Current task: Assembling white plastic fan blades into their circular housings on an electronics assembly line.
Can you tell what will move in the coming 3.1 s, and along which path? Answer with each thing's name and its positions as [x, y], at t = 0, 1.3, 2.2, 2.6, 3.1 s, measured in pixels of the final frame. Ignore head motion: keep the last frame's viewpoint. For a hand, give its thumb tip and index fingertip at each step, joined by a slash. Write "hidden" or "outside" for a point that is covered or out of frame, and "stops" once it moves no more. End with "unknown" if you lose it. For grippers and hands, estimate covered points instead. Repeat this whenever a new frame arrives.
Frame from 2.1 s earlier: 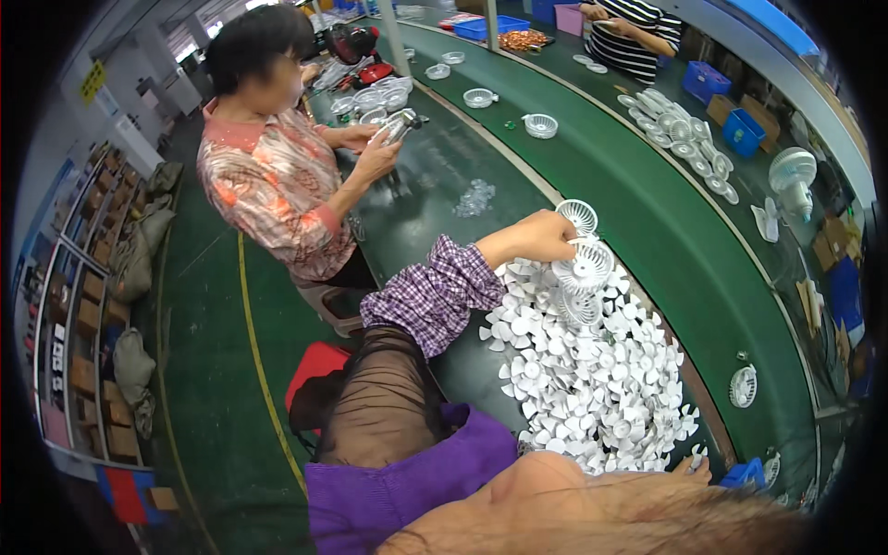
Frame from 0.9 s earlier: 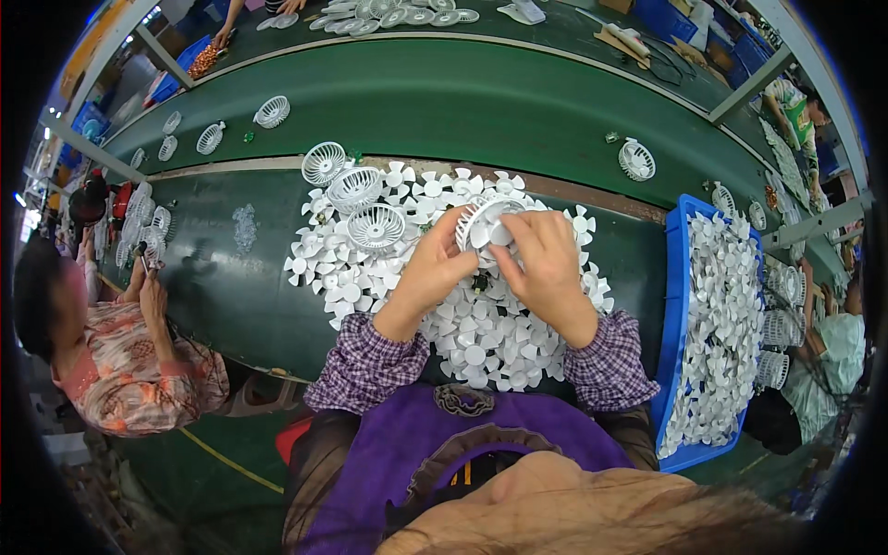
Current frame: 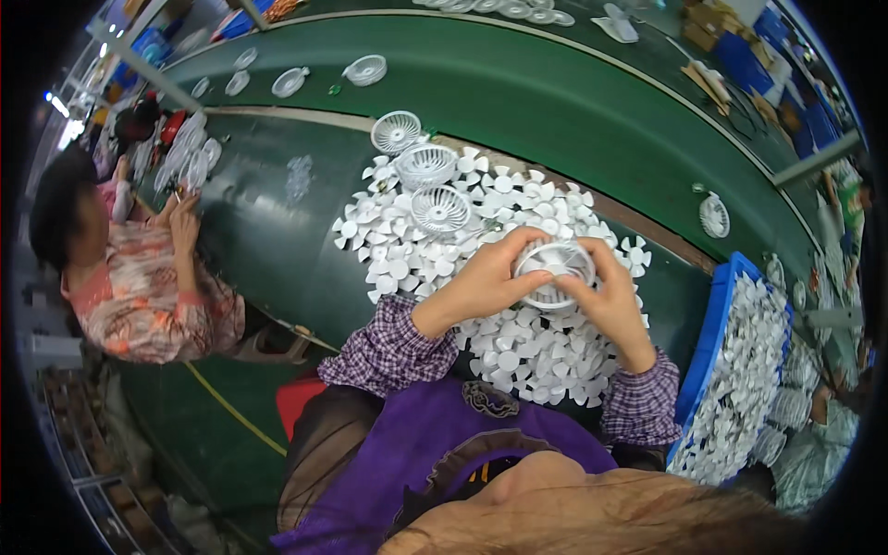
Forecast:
white round fan housing: [554, 273] [737, 241] stops
white round fan housing: [440, 210] [421, 218] [539, 255] [528, 258] [517, 234]
white plastic fan blade: [555, 268] [737, 243] [737, 243] [737, 243] hidden
white plastic fan blade: hidden [650, 262] [542, 257] [529, 261] [518, 239]
left hand: [542, 275]/[540, 240] [415, 235]/[426, 212] [536, 266]/[537, 239] [524, 261]/[523, 235] [520, 249]/[511, 218]
right hand: [566, 278]/[577, 246] [653, 270]/[664, 261] [542, 275]/[543, 246] [547, 269]/[557, 230] [527, 263]/[525, 232]

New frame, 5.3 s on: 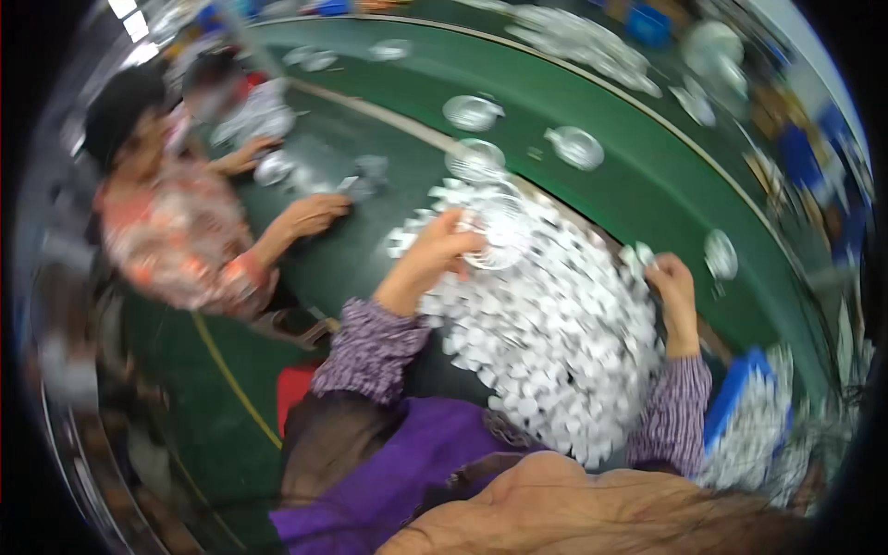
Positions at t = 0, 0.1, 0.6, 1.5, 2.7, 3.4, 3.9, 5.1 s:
white round fan housing: [495, 232] [511, 246] [609, 300] [619, 287] [764, 286] stops
white round fan housing: [577, 147] [577, 147] [577, 147] [577, 147] [577, 147] [597, 234] [538, 269] [582, 277]
white plastic fan blade: [637, 259] [668, 269] [689, 344] [632, 291] [764, 286] stops
white plastic fan blade: hidden hidden hidden hidden hidden hidden [646, 295] [606, 275]
left hand: [485, 237]/[485, 228] [489, 260]/[496, 243] [543, 284]/[559, 269] [575, 303]/[587, 264] [549, 305]/[556, 309] [550, 262]/[567, 258] [546, 262]/[552, 258] [575, 298]/[580, 268]
right hand: [648, 277]/[655, 276] [671, 280]/[677, 281] [679, 348]/[686, 333] [586, 310]/[601, 284] [690, 272]/[695, 273] [587, 267]/[597, 268] [641, 289]/[652, 283] [578, 303]/[591, 277]

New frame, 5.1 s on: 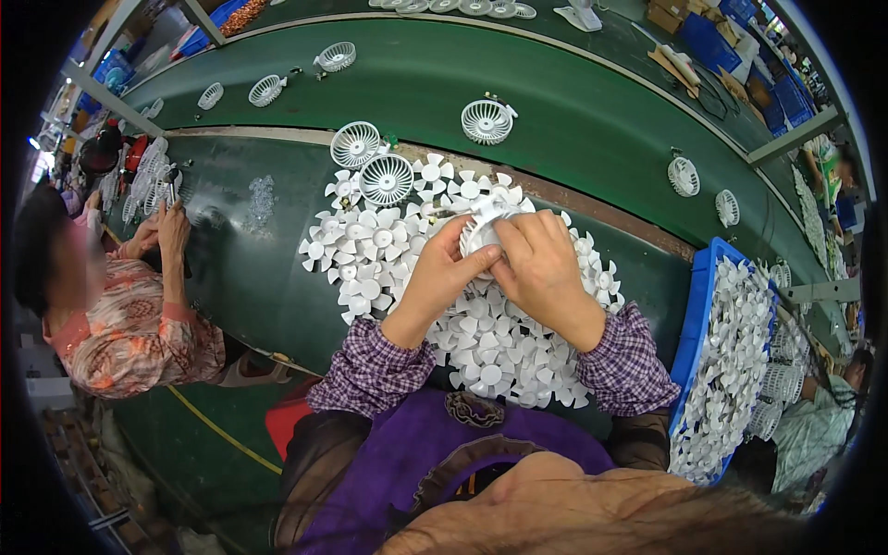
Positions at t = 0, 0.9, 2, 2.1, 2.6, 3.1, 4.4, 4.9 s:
white round fan housing: [491, 230] [477, 265] [631, 169] stops
white round fan housing: [487, 121] [487, 121] [487, 121] [487, 121] [507, 147] [418, 246] [413, 212] [428, 227]
white plastic fan blade: [493, 232] [469, 274] [631, 170] stops
white plastic fan blade: hidden hidden hidden hidden hidden hidden [542, 225] [513, 225]
left hand: [494, 253]/[491, 219] [491, 264]/[482, 231] [457, 251]/[464, 247] [460, 257]/[467, 251] [431, 225]/[444, 219] [439, 224]/[442, 211] [400, 222]/[407, 211] [421, 245]/[423, 213]
right hand: [498, 257]/[501, 226] [510, 265]/[513, 231] [599, 199]/[602, 191] [579, 187]/[580, 168] [525, 186]/[525, 175] [535, 235]/[547, 213] [552, 243]/[549, 227] [520, 239]/[524, 214]

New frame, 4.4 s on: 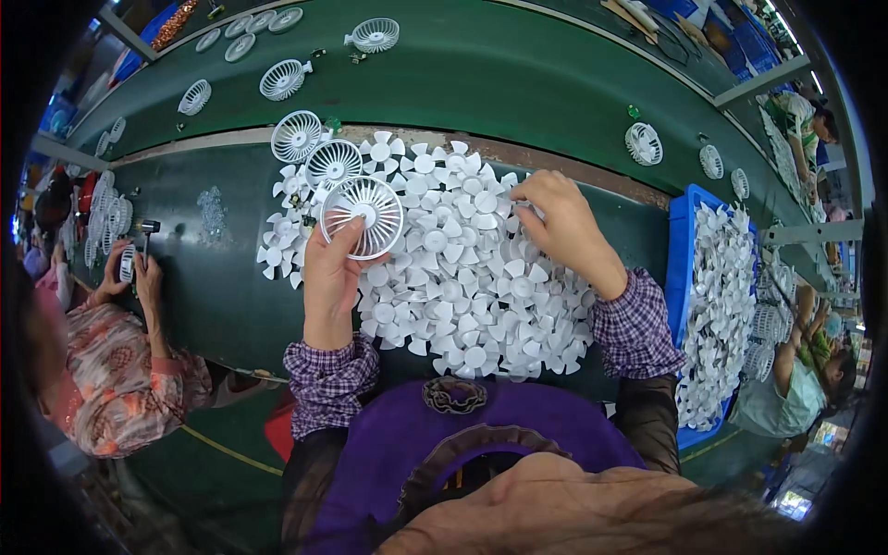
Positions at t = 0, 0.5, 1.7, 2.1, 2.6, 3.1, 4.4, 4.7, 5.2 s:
white round fan housing: [362, 218] [375, 252] [505, 189] [730, 167] stops
white round fan housing: [375, 35] [375, 35] [375, 35] [375, 35] [375, 35] [466, 45] [530, 171] [525, 188] [529, 202]
white plastic fan blade: [511, 204] [477, 219] [503, 192] [730, 167] stops
white plastic fan blade: hidden hidden hidden hidden [563, 198] [591, 211] [553, 188] [533, 194] [533, 204]
left hand: [353, 220]/[359, 205] [380, 242]/[377, 205] [432, 258]/[434, 232] [336, 235]/[346, 232] [442, 118]/[437, 100] [477, 57]/[463, 71] [503, 194]/[515, 148] [512, 186]/[505, 155] [509, 198]/[502, 165]
right hand: [521, 214]/[516, 198] [486, 216]/[487, 188] [512, 180]/[514, 165] [587, 210]/[586, 198] [556, 204]/[553, 193] [589, 219]/[599, 198] [520, 193]/[537, 162] [533, 200]/[549, 172] [519, 207]/[528, 166]

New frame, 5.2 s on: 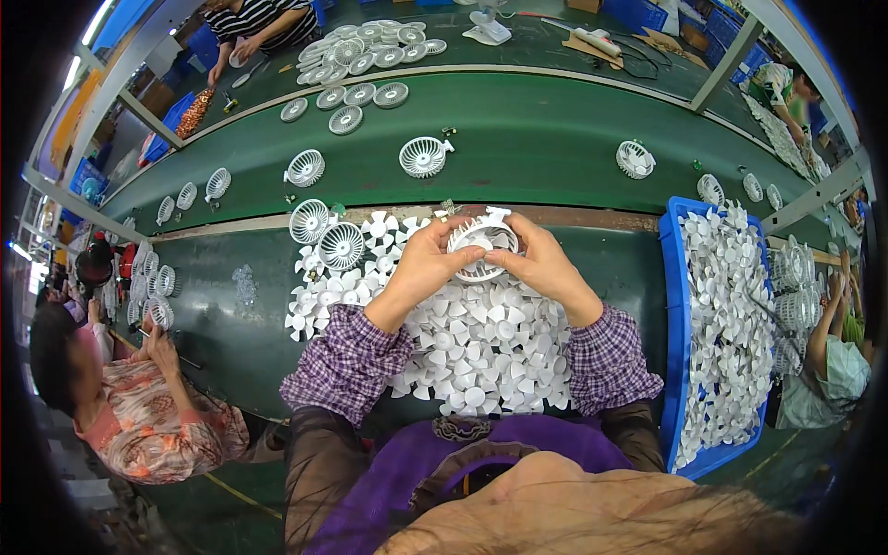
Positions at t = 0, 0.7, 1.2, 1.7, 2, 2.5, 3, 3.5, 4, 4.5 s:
white round fan housing: [481, 248] [461, 232] [471, 262] [657, 161] stops
white round fan housing: [423, 155] [423, 155] [423, 155] [423, 155] [519, 153] [493, 180] [516, 179] [566, 245] [538, 255] [516, 253]
white plastic fan blade: [481, 248] [465, 238] [471, 262] [657, 161] stops
white plastic fan blade: hidden hidden hidden hidden [570, 275] [594, 261] [597, 263] [544, 242] [519, 252] [508, 254]
left hand: [480, 250]/[474, 222] [473, 243]/[462, 208] [472, 260]/[465, 234] [429, 146]/[417, 151] [450, 153]/[445, 154] [445, 183]/[441, 184] [422, 182]/[431, 174] [498, 253]/[506, 220] [507, 251]/[504, 228] [500, 255]/[496, 235]
right hand: [489, 256]/[494, 219] [481, 254]/[482, 227] [482, 266]/[489, 236] [588, 244]/[589, 236] [566, 291]/[564, 270] [592, 273]/[588, 262] [596, 273]/[602, 258] [542, 259]/[554, 234] [532, 256]/[548, 227] [510, 260]/[517, 233]

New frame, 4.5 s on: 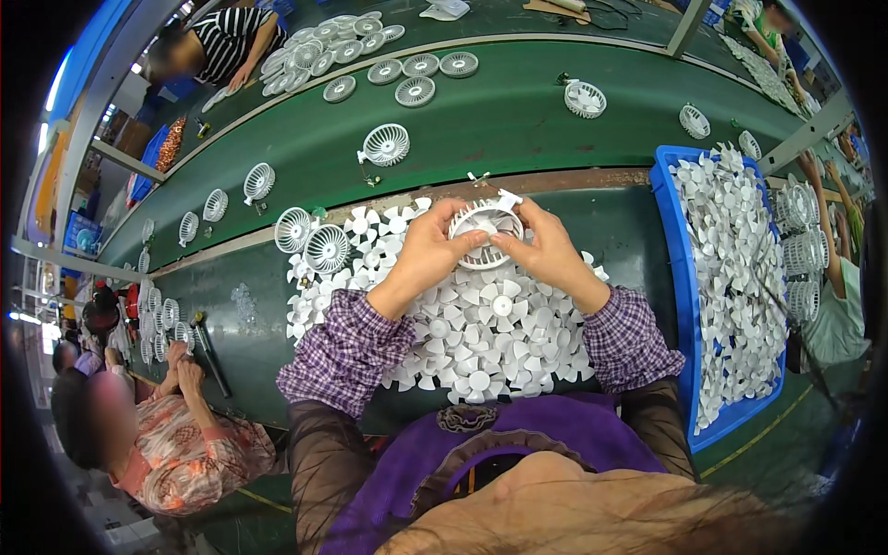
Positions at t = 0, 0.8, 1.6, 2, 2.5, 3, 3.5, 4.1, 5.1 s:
white round fan housing: [486, 233] [574, 115] stops
white round fan housing: [386, 144] [415, 143] [376, 258] [421, 261] [463, 246] [469, 258] [485, 225] [564, 143] [564, 143]
white round fan housing: [258, 182] [258, 182] [258, 182] [258, 182] [258, 182] [258, 182] [258, 182] [349, 146] [367, 255]
white plastic fan blade: [484, 233] [574, 115] stops
white plastic fan blade: hidden hidden [588, 211] [579, 228] [475, 242] [478, 254] [488, 225] [564, 144] [564, 144]
left hand: [484, 234]/[478, 214] [408, 152]/[402, 161] [358, 259]/[381, 242] [408, 260]/[416, 242] [456, 271]/[459, 228] [472, 262]/[465, 236] [465, 248]/[462, 232] [365, 142]/[360, 163] [362, 276]/[368, 252]
right hand: [494, 237]/[499, 208] [590, 236]/[597, 234] [598, 226]/[599, 216] [590, 239]/[590, 219] [485, 267]/[482, 234] [493, 259]/[502, 219] [497, 228]/[500, 214] [586, 216]/[603, 222] [578, 211]/[574, 196]

